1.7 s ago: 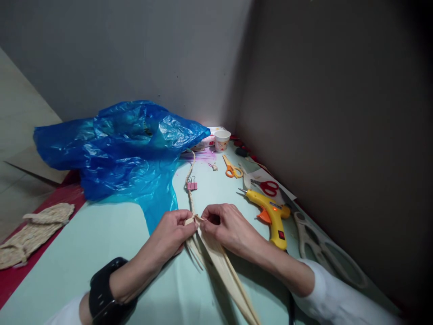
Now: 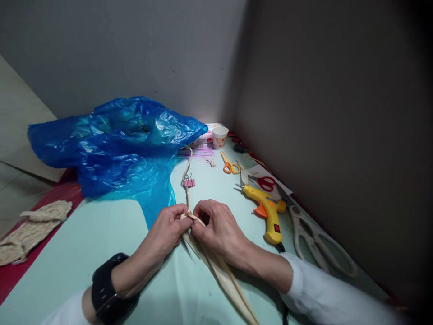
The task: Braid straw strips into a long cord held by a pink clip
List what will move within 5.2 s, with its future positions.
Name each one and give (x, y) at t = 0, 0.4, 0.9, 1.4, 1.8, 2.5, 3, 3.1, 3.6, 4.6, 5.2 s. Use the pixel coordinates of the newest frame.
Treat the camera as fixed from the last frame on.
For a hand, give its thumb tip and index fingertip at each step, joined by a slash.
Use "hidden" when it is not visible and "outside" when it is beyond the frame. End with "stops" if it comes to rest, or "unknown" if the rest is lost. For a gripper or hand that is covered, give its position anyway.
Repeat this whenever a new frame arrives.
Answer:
wide pale straw strip: (225, 277) (216, 267) (257, 234) (304, 198) (248, 195) stops
left hand: (194, 224)/(192, 225) (198, 221)/(192, 224) (199, 220)/(186, 226) (200, 223)/(189, 225) (198, 220)/(194, 224) (195, 213)/(196, 218) (193, 214)/(192, 213) (193, 214)/(192, 213) (195, 213)/(193, 213) (198, 219)/(194, 216) (199, 217)/(193, 219)

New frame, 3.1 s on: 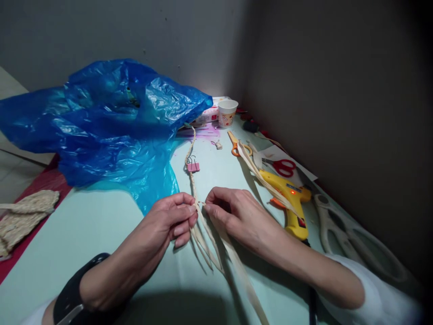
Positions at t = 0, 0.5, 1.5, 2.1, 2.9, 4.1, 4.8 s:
left hand: (197, 206)/(196, 205) (200, 206)/(197, 205) (204, 212)/(198, 208) (205, 210)/(198, 212) (203, 212)/(201, 213) (197, 211)/(191, 218) (202, 204)/(191, 212)

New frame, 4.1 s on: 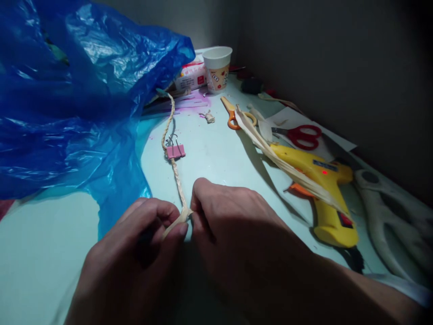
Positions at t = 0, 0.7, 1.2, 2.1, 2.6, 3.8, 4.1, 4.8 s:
braided straw cord: (181, 191) (178, 189) (181, 191) (179, 193) (173, 193) (175, 195) (173, 192) (166, 201)
left hand: (179, 221)/(173, 229) (184, 212)/(171, 223) (173, 231)/(190, 231) (183, 264)/(190, 234) (193, 224)/(190, 208) (188, 223)/(179, 235) (188, 219)/(184, 230) (184, 226)/(175, 239)
right hand: (199, 211)/(196, 215) (194, 218)/(200, 227) (201, 215)/(204, 221) (194, 221)/(203, 241) (194, 220)/(195, 235) (200, 217)/(209, 225) (196, 243)/(193, 244) (181, 245)/(193, 246)

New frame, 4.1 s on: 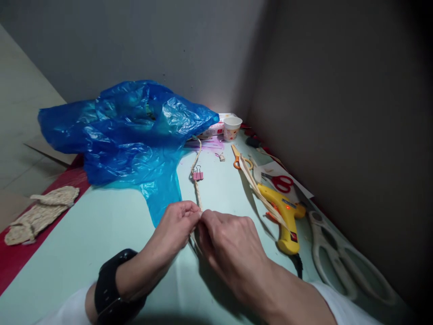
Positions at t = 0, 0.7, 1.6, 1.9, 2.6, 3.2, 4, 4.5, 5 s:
left hand: (204, 216)/(201, 221) (202, 218)/(197, 223) (200, 218)/(204, 229) (198, 228)/(197, 244) (205, 215)/(203, 225) (208, 214)/(205, 223) (205, 217)/(194, 226) (205, 220)/(200, 224) (201, 219)/(197, 231)
right hand: (207, 229)/(204, 231) (203, 222)/(205, 229) (204, 215)/(201, 226) (203, 215)/(200, 228) (201, 214)/(197, 222) (209, 218)/(204, 206) (198, 249)/(193, 251) (211, 213)/(206, 205) (199, 218)/(200, 235)

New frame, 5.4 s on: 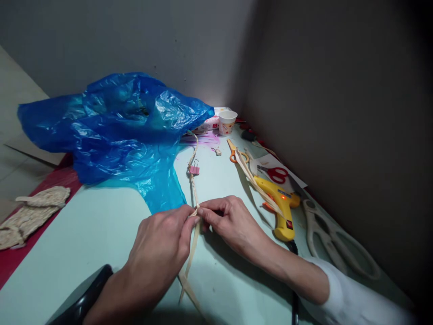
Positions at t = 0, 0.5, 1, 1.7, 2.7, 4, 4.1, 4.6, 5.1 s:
wide pale straw strip: (258, 188) (258, 188) (258, 188) (258, 188) (245, 159) (232, 248) (234, 252) (236, 260) (235, 263)
left hand: (198, 218)/(196, 229) (216, 244)/(212, 246) (207, 212)/(203, 216) (210, 210)/(205, 218) (213, 209)/(205, 218) (208, 210)/(202, 218) (209, 211)/(204, 217) (210, 212)/(205, 214) (210, 217)/(202, 221)
right hand: (203, 210)/(203, 230) (198, 207)/(193, 222) (203, 213)/(197, 214) (218, 213)/(209, 213) (251, 169)/(245, 167) (211, 214)/(212, 213) (213, 220)/(222, 223) (214, 214)/(232, 228) (209, 215)/(214, 217)

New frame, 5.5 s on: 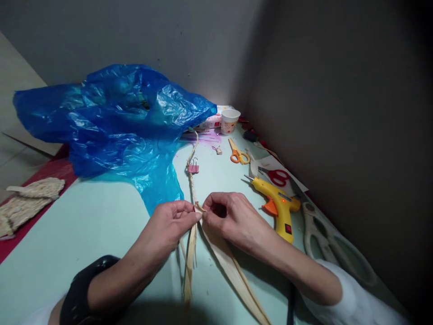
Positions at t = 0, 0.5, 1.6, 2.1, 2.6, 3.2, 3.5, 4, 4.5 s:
wide pale straw strip: (231, 268) (235, 276) (232, 280) (309, 236) outside (277, 186) stops
left hand: (207, 215)/(199, 219) (200, 216)/(196, 220) (198, 217)/(194, 220) (199, 220)/(195, 222) (204, 218)/(198, 223) (205, 211)/(200, 220) stops
right hand: (209, 213)/(207, 220) (206, 215)/(203, 219) (199, 217)/(197, 225) unknown

